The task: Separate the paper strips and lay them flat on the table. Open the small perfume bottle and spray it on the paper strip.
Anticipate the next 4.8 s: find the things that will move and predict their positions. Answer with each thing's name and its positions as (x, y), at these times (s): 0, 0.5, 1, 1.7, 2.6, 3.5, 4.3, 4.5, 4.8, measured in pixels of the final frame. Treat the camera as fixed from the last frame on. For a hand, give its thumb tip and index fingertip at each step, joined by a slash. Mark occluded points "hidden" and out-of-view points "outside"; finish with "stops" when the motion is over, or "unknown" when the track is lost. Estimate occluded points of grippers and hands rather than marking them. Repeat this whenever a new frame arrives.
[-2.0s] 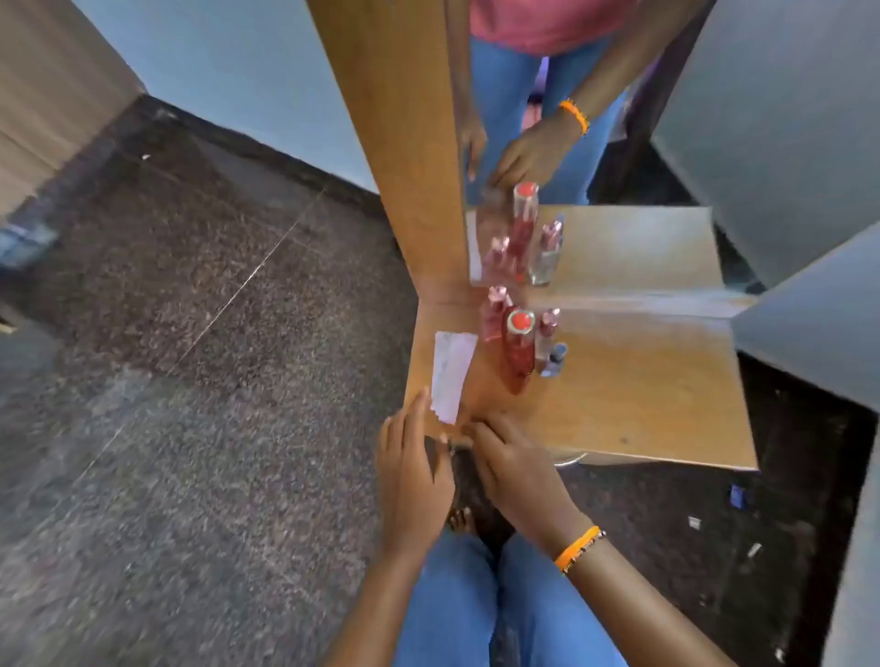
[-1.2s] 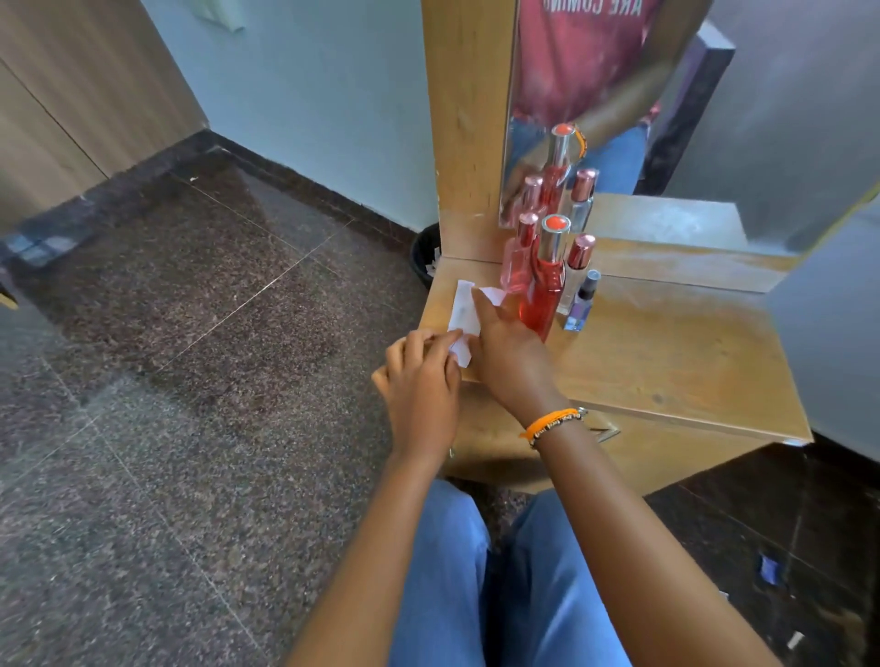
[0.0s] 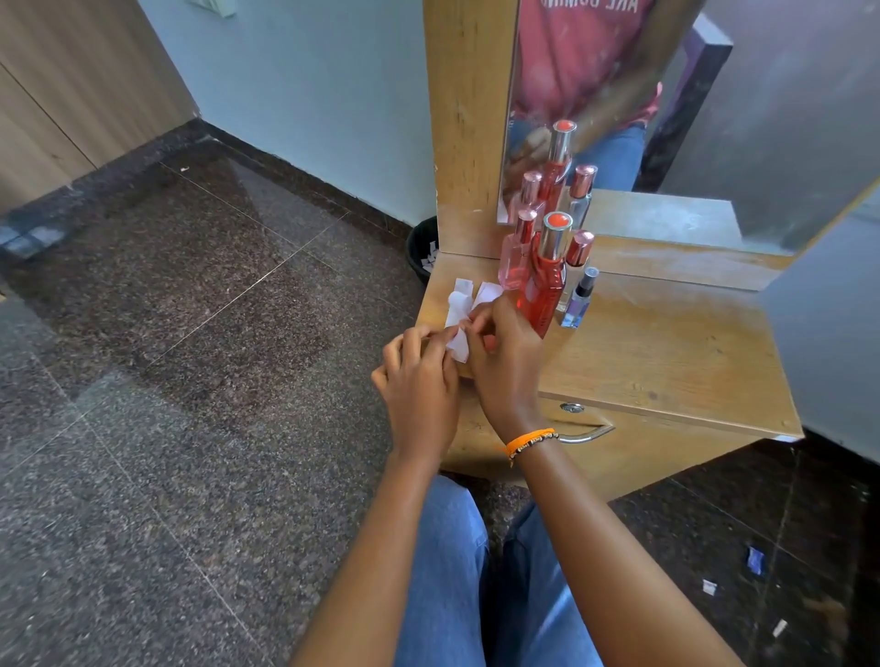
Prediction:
white paper strip: (480, 311) (577, 338) (632, 351) (639, 351) (639, 351) (639, 351) (639, 351) (639, 351) (661, 347)
small purple perfume bottle: (579, 301) (579, 301) (579, 301) (586, 305) (616, 344) (624, 362) (663, 360) (682, 357) (694, 357)
small clear bottle cap: (591, 274) (591, 274) (591, 274) (599, 281) (651, 319) hidden hidden hidden hidden
left hand: (447, 357)/(454, 331) (456, 353)/(466, 320) (591, 383)/(608, 363) (558, 355)/(579, 343) (622, 346)/(635, 329) (635, 342)/(658, 347) (630, 326)/(649, 311) (607, 356)/(636, 311) (611, 345)/(620, 342)
right hand: (475, 325)/(477, 331) (572, 348)/(567, 346) (615, 365)/(619, 319) (577, 315)/(590, 307) (622, 323)/(629, 313) (680, 345)/(671, 336) (649, 371)/(661, 354) (662, 365)/(686, 348) (676, 365)/(695, 345)

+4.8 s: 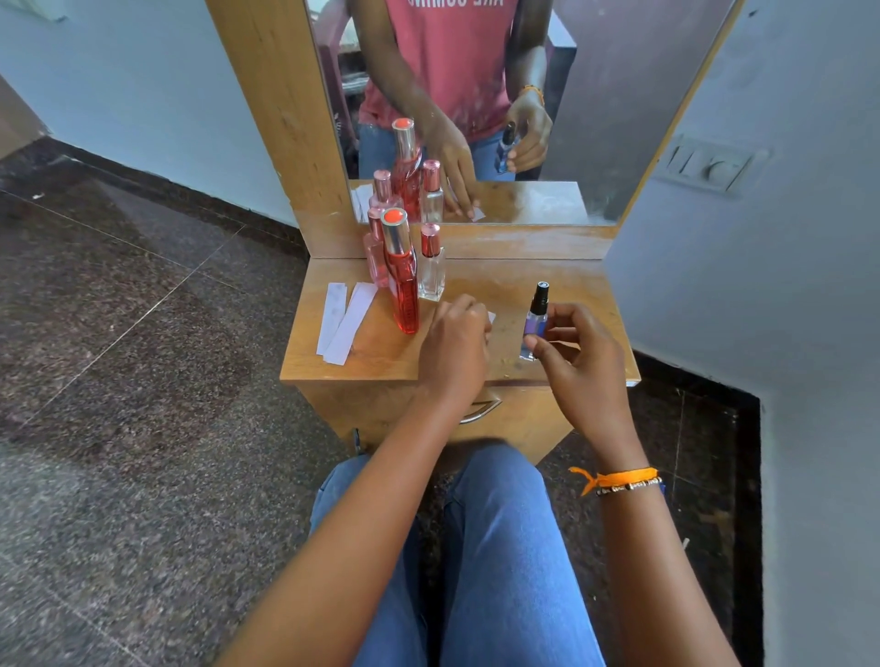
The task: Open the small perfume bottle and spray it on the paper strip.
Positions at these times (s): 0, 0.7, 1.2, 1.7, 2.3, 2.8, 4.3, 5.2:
white paper strip: (490, 322) (478, 363) (482, 354) (486, 356) (486, 356) (483, 355) (485, 330) (485, 330)
small purple perfume bottle: (535, 326) (538, 328) (552, 337) (534, 335) (527, 336) (536, 333) (518, 350) (492, 332)
small clear bottle cap: hidden hidden hidden hidden hidden hidden (545, 328) (510, 298)
left hand: (478, 325)/(486, 321) (486, 335)/(478, 315) (490, 316)/(489, 303) (497, 326)/(495, 313) (497, 330)/(499, 318) (491, 329)/(486, 315) (525, 352)/(519, 344) (495, 333)/(501, 319)
right hand: (525, 335)/(536, 315) (539, 335)/(540, 295) (545, 323)/(545, 269) (519, 339)/(511, 291) (511, 336)/(504, 293) (527, 337)/(521, 287) (503, 356)/(541, 335) (506, 307)/(508, 290)

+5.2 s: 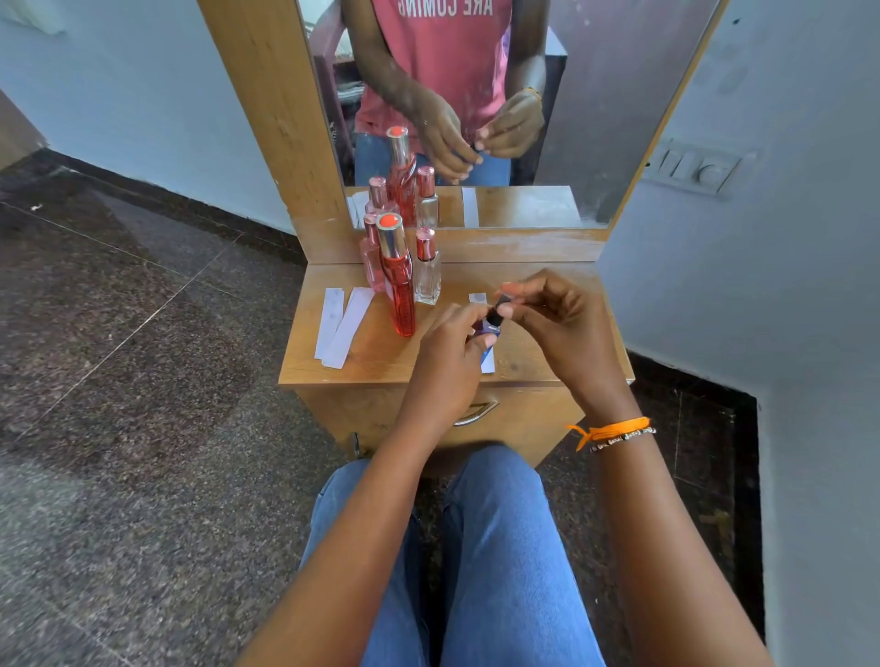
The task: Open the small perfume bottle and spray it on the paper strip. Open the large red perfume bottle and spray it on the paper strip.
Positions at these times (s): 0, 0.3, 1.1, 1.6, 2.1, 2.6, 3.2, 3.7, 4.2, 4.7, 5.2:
white paper strip: (348, 327) (348, 327) (348, 327) (348, 327) (348, 327) (344, 313) (331, 322) (321, 312) stops
small purple perfume bottle: (487, 334) (491, 328) (508, 282) (485, 275) stops
small clear bottle cap: (503, 300) (498, 285) (524, 250) (489, 250) stops
left hand: (490, 335)/(495, 321) (494, 321)/(484, 284) (469, 333)/(482, 302) (468, 359)/(484, 335) (403, 357)/(426, 348) (344, 369)/(343, 338) (345, 365)/(339, 333) (341, 363)/(347, 341) (340, 361)/(345, 336) (337, 363)/(342, 339) (335, 367)/(341, 338)
right hand: (500, 309)/(502, 292) (486, 332)/(492, 271) (505, 295)/(518, 240) (495, 290)/(496, 220) (471, 306)/(474, 289) (355, 317)/(358, 289) (334, 328)/(325, 297) (343, 305)/(338, 307) (344, 310)/(339, 309) (342, 304)/(337, 303) (343, 307)/(336, 301)

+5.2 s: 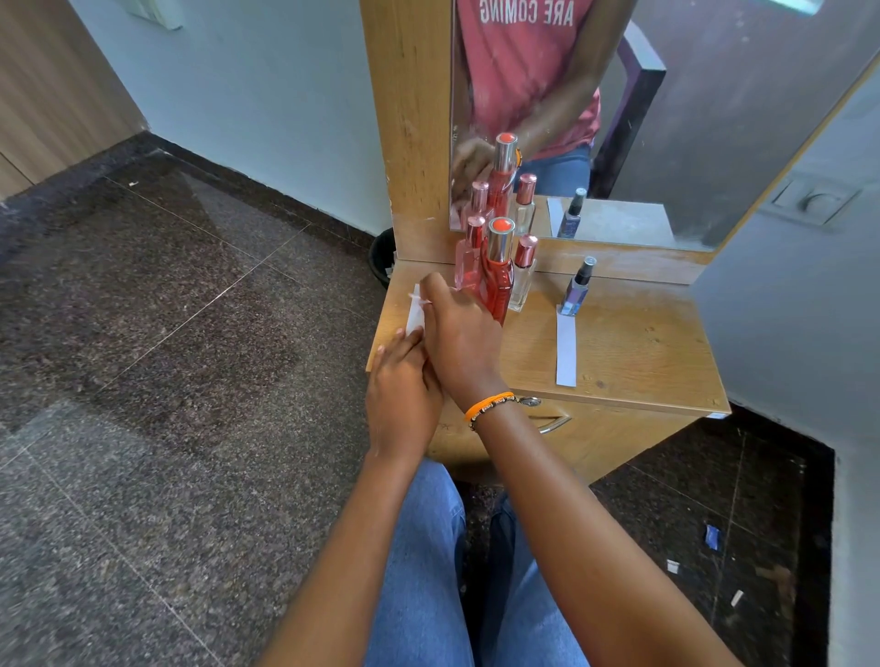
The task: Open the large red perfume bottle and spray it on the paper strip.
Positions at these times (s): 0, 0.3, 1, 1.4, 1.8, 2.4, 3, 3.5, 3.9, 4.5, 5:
white paper strip: (421, 301) (434, 313) (537, 359) (523, 365) (528, 367) (561, 424) stops
large red perfume bottle: (498, 289) (498, 289) (498, 289) (493, 288) (491, 287) (499, 327) (541, 344) (571, 398) (544, 355) (557, 384) (582, 397)
silver perfume cap with red top: (500, 237) (500, 237) (500, 237) (497, 239) (494, 238) (520, 273) (590, 274) (613, 312) (649, 279) (630, 352) (630, 352)
left hand: (419, 362)/(427, 335) (424, 356)/(430, 333) (490, 338)/(474, 293) (519, 305)/(474, 250) (506, 298)/(492, 279) (513, 329)/(496, 300) (552, 337)/(545, 323) (579, 359)/(590, 362) (545, 341)/(549, 321) (557, 379)/(555, 342) (511, 323)/(516, 328)
right hand: (436, 305)/(431, 299) (439, 313)/(435, 310) (540, 334)/(544, 315) (531, 349)/(532, 339) (535, 326)/(533, 325) (512, 203)/(498, 207) (573, 202)/(571, 220) (634, 183)/(632, 227) (652, 268)/(680, 241) (630, 348)/(647, 314) (571, 389)/(604, 354)

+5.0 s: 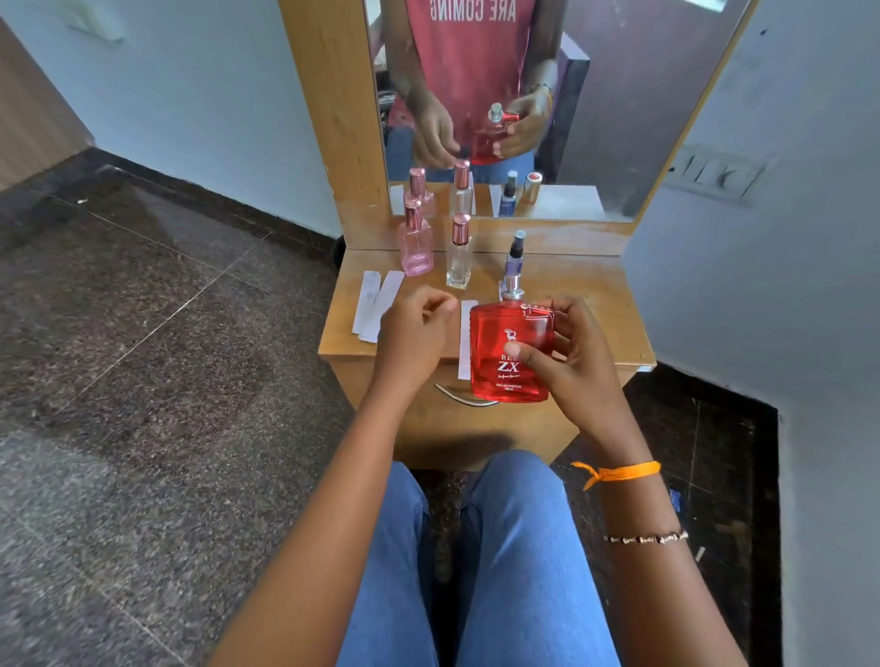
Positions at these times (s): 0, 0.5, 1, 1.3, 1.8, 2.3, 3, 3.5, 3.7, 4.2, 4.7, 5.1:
white paper strip: (466, 340) (473, 324) (467, 326) (470, 327) (455, 320) (444, 315) (441, 319) (445, 329) (448, 337) (449, 340) (479, 344) (503, 328)
large red perfume bottle: (512, 352) (523, 352) (535, 373) (539, 368) (526, 374) (519, 373) (512, 335) (504, 331) (504, 333) (521, 345) (570, 389) (560, 386)
left hand: (450, 294)/(456, 300) (464, 320)/(465, 292) (464, 324)/(465, 300) (468, 322)/(458, 289) (461, 314)/(460, 305) (457, 300)/(460, 301) (461, 308)/(461, 293) (466, 312)/(463, 293) (470, 317)/(469, 297) (474, 321)/(471, 301) (484, 320)/(487, 311) (499, 320)/(500, 297)
right hand: (503, 347)/(530, 312) (531, 343)/(547, 272) (536, 338)/(508, 305) (560, 318)/(505, 303) (539, 324)/(496, 302) (535, 325)/(509, 293) (487, 338)/(485, 274) (490, 337)/(483, 280) (489, 335)/(482, 285) (495, 333)/(505, 269) (535, 370)/(555, 322) (524, 370)/(539, 318)

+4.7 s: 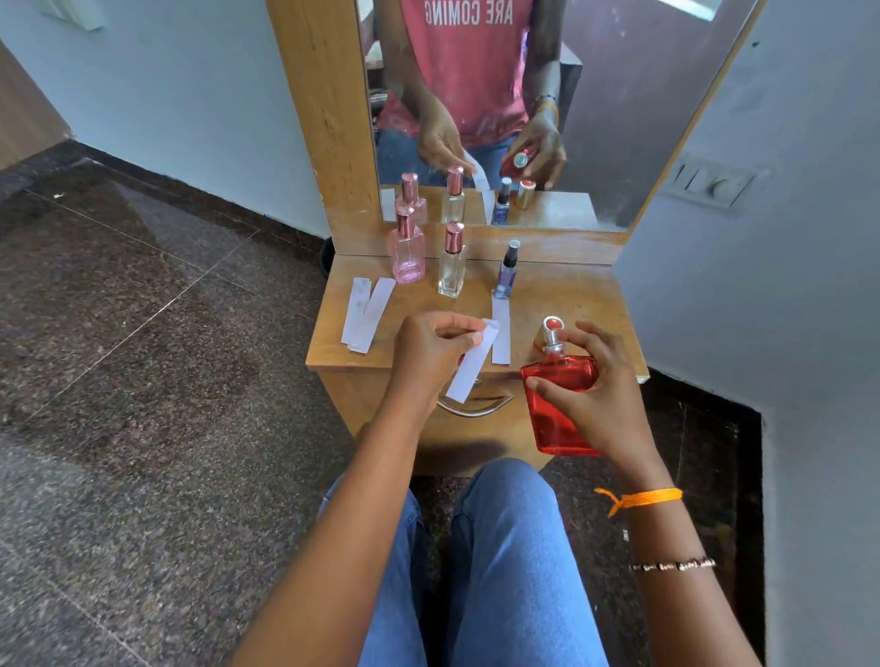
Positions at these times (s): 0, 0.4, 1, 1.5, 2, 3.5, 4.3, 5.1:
white paper strip: (473, 360) (498, 342) (537, 335) (543, 326) (534, 319) stops
large red perfume bottle: (564, 403) (553, 399) (589, 397) (581, 406) (576, 393) (511, 375) (552, 352) (541, 271)
silver perfume cap with red top: (553, 326) (553, 326) (600, 314) (590, 324) (596, 303) (538, 312) (584, 288) (563, 223)
left hand: (477, 332)/(480, 321) (492, 331)/(493, 307) (525, 330)/(523, 313) (528, 315)/(529, 285) (577, 411)/(571, 359) (518, 377)/(511, 338) (532, 360)/(521, 310) (484, 353)/(502, 342)
right hand: (528, 383)/(549, 334) (518, 382)/(533, 329) (550, 379)/(573, 318) (546, 388)/(567, 326) (537, 370)/(565, 306) (535, 320)/(521, 274) (557, 352)/(575, 327) (531, 263)/(561, 267)

